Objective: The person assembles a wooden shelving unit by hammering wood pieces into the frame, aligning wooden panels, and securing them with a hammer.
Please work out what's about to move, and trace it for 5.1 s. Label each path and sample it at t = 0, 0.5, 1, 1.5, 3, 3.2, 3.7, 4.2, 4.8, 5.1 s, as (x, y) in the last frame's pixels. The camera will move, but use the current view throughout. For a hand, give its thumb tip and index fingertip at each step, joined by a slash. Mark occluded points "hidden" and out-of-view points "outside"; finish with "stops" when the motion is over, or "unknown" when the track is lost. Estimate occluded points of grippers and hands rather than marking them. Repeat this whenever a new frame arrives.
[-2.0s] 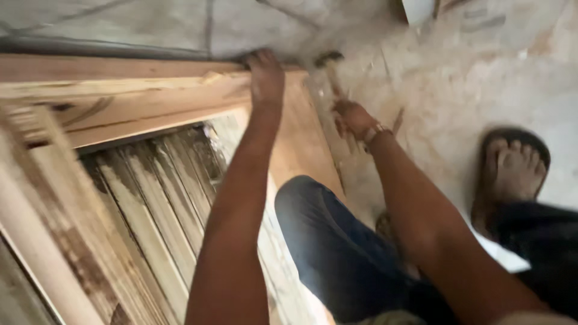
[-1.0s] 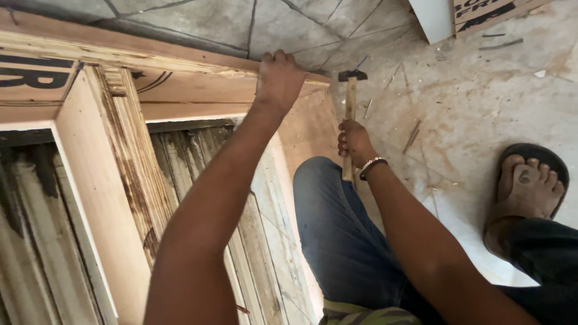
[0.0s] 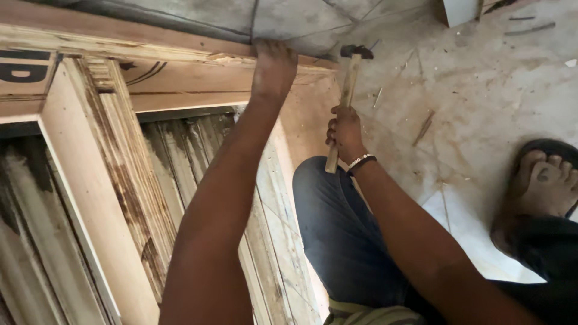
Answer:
hammer with wooden handle: (349, 90) (353, 90) (368, 87) (367, 92) (354, 91) (329, 99) (343, 99) (408, 77) (331, 106) (321, 104)
thin wooden strip with white face: (273, 62) (270, 64) (271, 84) (399, 144) (400, 159) stops
left hand: (286, 61)/(282, 49) (285, 65)/(281, 54) (277, 87)/(273, 79) (322, 128)/(322, 121) (255, 69)/(257, 69) (255, 70)/(257, 69) (256, 69)/(251, 64) (256, 68)/(255, 63) (255, 70)/(252, 66) (257, 66)/(257, 61)
right hand: (338, 110)/(333, 111) (344, 108)/(339, 109) (359, 102)/(350, 104) (354, 110)/(346, 109) (347, 113)/(341, 112) (345, 112)/(339, 113) (342, 112)/(338, 116) (373, 100)/(365, 102) (337, 118)/(330, 121) (332, 113)/(327, 119)

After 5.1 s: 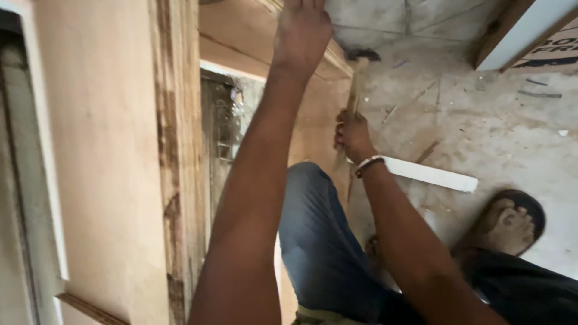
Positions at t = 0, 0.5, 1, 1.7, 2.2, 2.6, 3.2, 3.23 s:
hammer with wooden handle: (355, 95) (354, 88) (383, 75) (410, 75) (444, 92) (415, 85) (381, 70) (400, 75)
left hand: (315, 28)/(315, 24) (316, 21)/(311, 10) (314, 4)/(312, 7) (313, 6)/(312, 10) (317, 4)/(317, 7) (310, 11)/(311, 14) (314, 5)/(314, 8) (314, 4)/(313, 7)
right hand: (363, 107)/(355, 111) (348, 105)/(341, 111) (355, 99)/(344, 100) (379, 96)/(370, 98) (385, 98)/(374, 97) (375, 99)/(365, 97) (353, 100)/(346, 101) (356, 99)/(349, 100)

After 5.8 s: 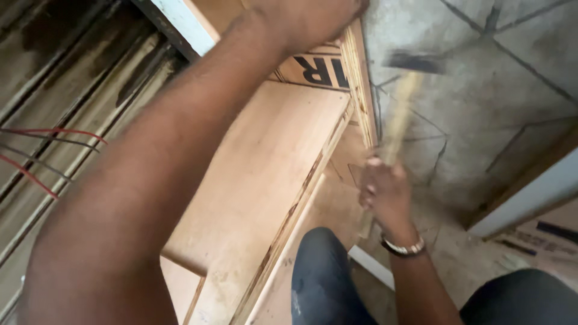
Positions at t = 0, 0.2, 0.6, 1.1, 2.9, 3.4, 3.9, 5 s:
hammer with wooden handle: (396, 126) (493, 180) (410, 126) (420, 146) hidden hidden hidden (511, 161)
right hand: (393, 168)/(373, 169) (414, 171)/(391, 172) (412, 171)/(393, 189) (415, 176)/(390, 175) unknown

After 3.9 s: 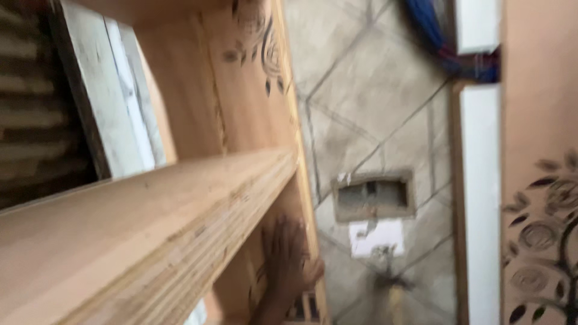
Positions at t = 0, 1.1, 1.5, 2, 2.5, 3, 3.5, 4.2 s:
hammer with wooden handle: hidden (428, 298) (396, 323) (420, 254) (356, 231) (373, 229) (339, 229) (317, 227)
left hand: (327, 256)/(300, 219) (318, 218)/(280, 190) (322, 219)/(283, 190) (320, 215)/(284, 193) (320, 217)/(285, 196) (317, 217)/(282, 195) (314, 217)/(279, 197) (307, 215)/(272, 197)

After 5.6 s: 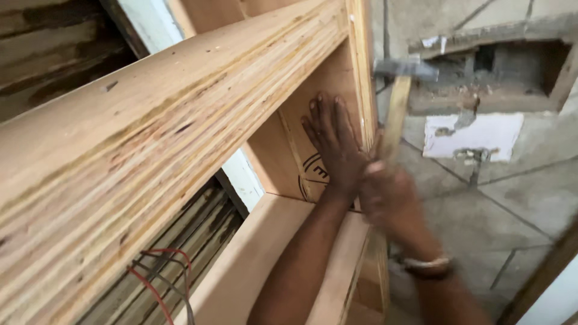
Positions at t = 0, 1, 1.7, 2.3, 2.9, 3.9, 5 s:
hammer with wooden handle: (392, 135) (447, 140) (386, 152) (447, 196) (462, 244) (502, 280) (394, 266)
left hand: (380, 130)/(336, 100) (379, 136)/(332, 109) (372, 133)/(320, 111) (373, 181)/(334, 164) (385, 231)/(392, 224) (372, 188)/(372, 186) (372, 192)/(371, 188)
right hand: (372, 172)/(370, 187) (444, 171)/(421, 186) (401, 164)/(395, 178) (434, 242)/(427, 222) (456, 275)/(448, 272) (445, 299)/(436, 304) (381, 298)/(380, 303)

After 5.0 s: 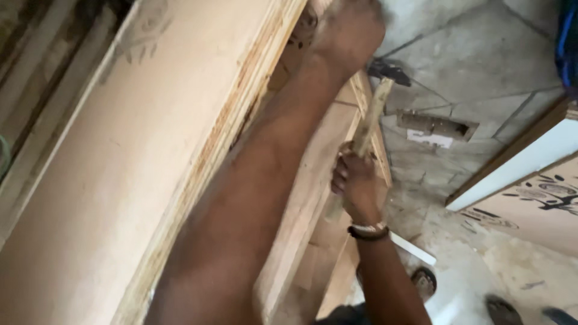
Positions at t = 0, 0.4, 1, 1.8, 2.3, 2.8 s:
hammer with wooden handle: (368, 125) (421, 140) (407, 128) (361, 142) (382, 122) (426, 134)
left hand: (368, 35)/(367, 30) (367, 31)/(368, 29) (366, 29)/(369, 30) (382, 29)/(382, 24) unknown
right hand: (347, 153)/(345, 157) (385, 165)/(381, 159) (384, 162)/(379, 158) (359, 167)/(353, 164) (384, 155)/(375, 158) (382, 158)/(381, 168)

